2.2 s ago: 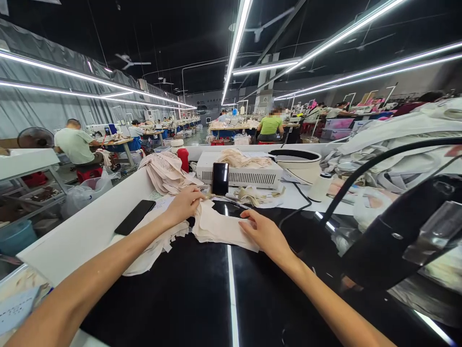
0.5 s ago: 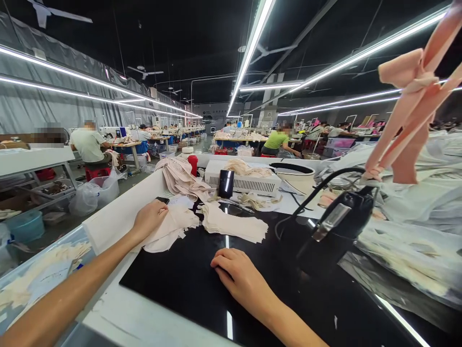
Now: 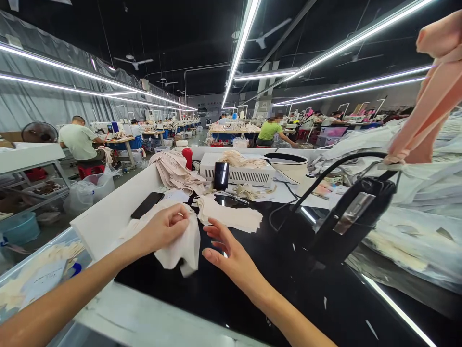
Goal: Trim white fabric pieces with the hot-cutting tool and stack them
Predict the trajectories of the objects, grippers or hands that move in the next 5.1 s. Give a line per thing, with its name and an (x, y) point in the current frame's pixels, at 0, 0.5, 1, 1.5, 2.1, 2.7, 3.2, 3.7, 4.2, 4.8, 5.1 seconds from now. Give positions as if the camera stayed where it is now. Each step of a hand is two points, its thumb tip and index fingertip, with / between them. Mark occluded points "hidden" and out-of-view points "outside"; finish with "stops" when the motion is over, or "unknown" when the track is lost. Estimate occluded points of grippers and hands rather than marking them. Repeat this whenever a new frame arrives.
white fabric piece: (179, 243) (210, 282) (238, 299) (223, 286) (205, 296) (204, 295) (203, 295) (199, 298) stops
black hot-cutting tool: (352, 220) (352, 220) (352, 220) (340, 218) (317, 217) (308, 218) (310, 219) (310, 220) (306, 220) (310, 218) (306, 220)
left hand: (189, 221)/(183, 223) (220, 248)/(215, 251) (246, 287)/(246, 297) (260, 317)/(264, 334) (256, 304)/(257, 322) (251, 299)/(258, 328) (250, 299)/(256, 326) (262, 312)/(260, 319) (260, 309)/(263, 311) (262, 315)/(263, 311) (261, 312)/(264, 307)
right hand: (200, 249)/(201, 223) (211, 297)/(229, 310) (275, 320)/(281, 333) (312, 237)/(313, 215) (293, 220)/(302, 216) (297, 225)/(296, 220) (298, 227)/(297, 216) (295, 229)/(292, 215) (291, 227)/(291, 218) (296, 226)/(294, 220) (290, 228)/(293, 216)

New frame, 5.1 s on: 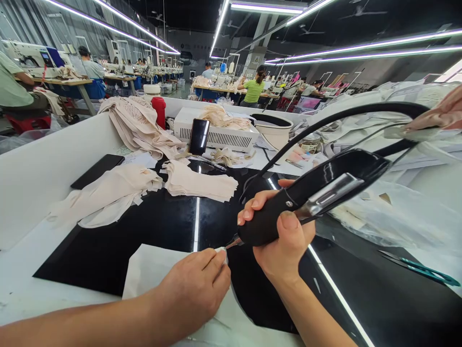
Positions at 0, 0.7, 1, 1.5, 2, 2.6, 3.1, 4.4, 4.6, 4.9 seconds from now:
white fabric piece: (162, 265) (161, 266) (161, 266) (159, 246) (164, 246) (164, 245) (164, 244) (168, 242) stops
black hot-cutting tool: (312, 197) (305, 194) (295, 196) (332, 185) (376, 231) (367, 231) (363, 232) (396, 252) (387, 253) (392, 251)
left hand: (223, 272)/(226, 266) (221, 272)/(226, 265) (222, 270)/(225, 262) (198, 239)/(204, 240) (236, 297)/(235, 280) (230, 298)/(227, 275) (231, 296)/(226, 275) (221, 287)/(215, 284) (222, 286)/(217, 288) (222, 287)/(217, 291)
right hand: (279, 204)/(280, 186) (272, 202)/(276, 184) (264, 204)/(265, 186) (275, 197)/(288, 188) (310, 234)/(317, 213) (307, 238)/(313, 212) (305, 237)/(314, 211) (325, 253)/(329, 223) (324, 253)/(332, 223) (323, 246)/(334, 220)

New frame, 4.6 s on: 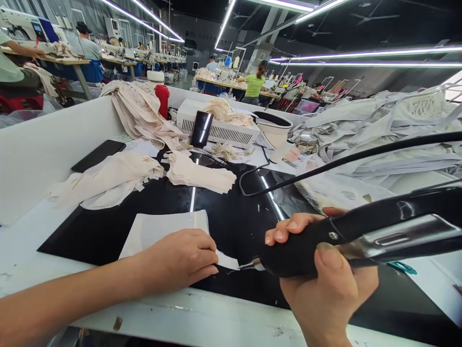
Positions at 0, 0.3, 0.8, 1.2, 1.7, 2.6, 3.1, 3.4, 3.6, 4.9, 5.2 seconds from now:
white fabric piece: (170, 227) (169, 228) (167, 227) (167, 226) (168, 228) (167, 228) (166, 228) (167, 228) (166, 228) (171, 248) (170, 248)
black hot-cutting tool: (370, 235) (374, 233) (369, 232) (371, 231) (334, 214) (350, 222) (339, 229) (368, 238) (363, 238) (296, 191) (288, 192)
left hand: (216, 268)/(212, 270) (217, 269)/(211, 272) (214, 267)/(211, 272) (209, 268)/(214, 271) (212, 270)/(218, 269) (210, 268)/(214, 271) (211, 267)/(215, 270) (210, 267)/(213, 270) (209, 267)/(215, 270) (197, 245)/(215, 232) (196, 248)/(212, 231)
right hand: (316, 234)/(325, 212) (315, 229)/(326, 209) (306, 229)/(321, 212) (306, 228)/(319, 210) (276, 212)/(295, 198) (293, 219)/(308, 204) (286, 226)/(298, 208) (308, 233)/(317, 214) (301, 233)/(312, 214) (266, 189)/(273, 189) (258, 190)/(266, 189)

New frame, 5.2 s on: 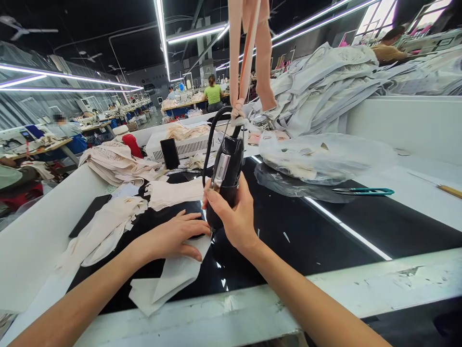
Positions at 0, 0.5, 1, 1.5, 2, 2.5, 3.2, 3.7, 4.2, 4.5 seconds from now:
white fabric piece: (175, 274) (176, 274) (175, 274) (175, 275) (192, 257) (180, 269) (183, 275) (190, 277) stops
black hot-cutting tool: (226, 180) (225, 184) (222, 190) (218, 193) (229, 189) (228, 198) (246, 197) (216, 169) (208, 172) (208, 173)
left hand: (200, 262)/(210, 240) (202, 262)/(211, 242) (201, 262)/(215, 238) (201, 266)/(214, 239) (191, 260)/(195, 256) (185, 241)/(199, 242) (188, 243)/(199, 242) (192, 245)/(202, 243) stops
right hand: (203, 189)/(214, 185) (202, 194)/(212, 191) (197, 203)/(206, 194) (194, 205)/(202, 196) (200, 201)/(213, 197) (199, 209)/(210, 199) (217, 217)/(226, 196) (195, 180)/(208, 170) (187, 182)/(201, 172) (188, 183)/(202, 173)

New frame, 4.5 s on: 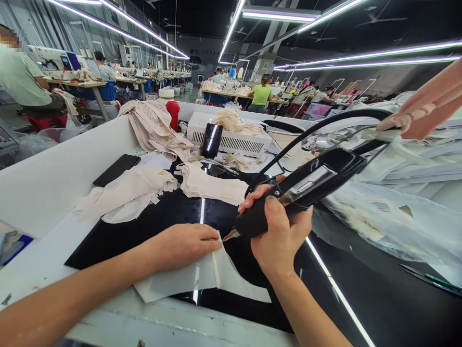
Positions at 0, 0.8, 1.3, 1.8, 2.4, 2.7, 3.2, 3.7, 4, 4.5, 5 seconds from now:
white fabric piece: (198, 275) (197, 274) (196, 273) (202, 273) (198, 271) (198, 272) (197, 259) (178, 253) (177, 253) (174, 254) (171, 255)
black hot-cutting tool: (299, 191) (299, 192) (308, 202) (323, 215) (304, 215) (317, 220) (367, 242) (390, 268) (366, 248) (344, 236) (320, 226)
left hand: (210, 245)/(220, 246) (208, 244)/(219, 247) (206, 243)/(218, 246) (208, 253)/(215, 260) (208, 260)/(218, 263) (209, 262)/(220, 266) (210, 262)/(224, 264) (223, 281)/(230, 286) (221, 284)/(231, 288) (216, 278)/(231, 284) (220, 280)/(232, 283)
right hand: (265, 192)/(277, 183) (263, 191)/(277, 188) (273, 201)/(285, 190) (283, 209)/(291, 209) (266, 211)/(278, 212) (271, 218)/(285, 216) (315, 240)/(319, 233) (339, 264)/(339, 247) (313, 245)/(319, 238) (289, 232)/(303, 228) (276, 225)/(289, 220)

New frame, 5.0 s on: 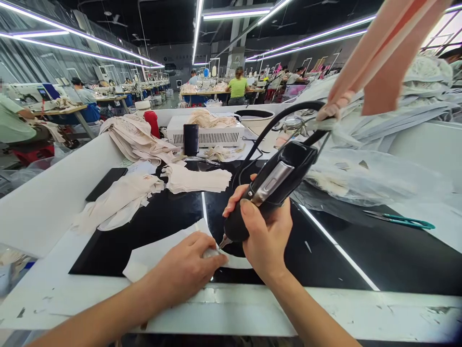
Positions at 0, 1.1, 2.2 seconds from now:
white fabric piece: (167, 249) (203, 256) (202, 218)
black hot-cutting tool: (270, 190) (334, 156) (334, 156)
left hand: (214, 260)/(226, 261) (216, 217)/(209, 220) (200, 170)/(192, 187)
right hand: (235, 196)/(247, 190) (225, 224)/(216, 229) (200, 195)/(198, 191)

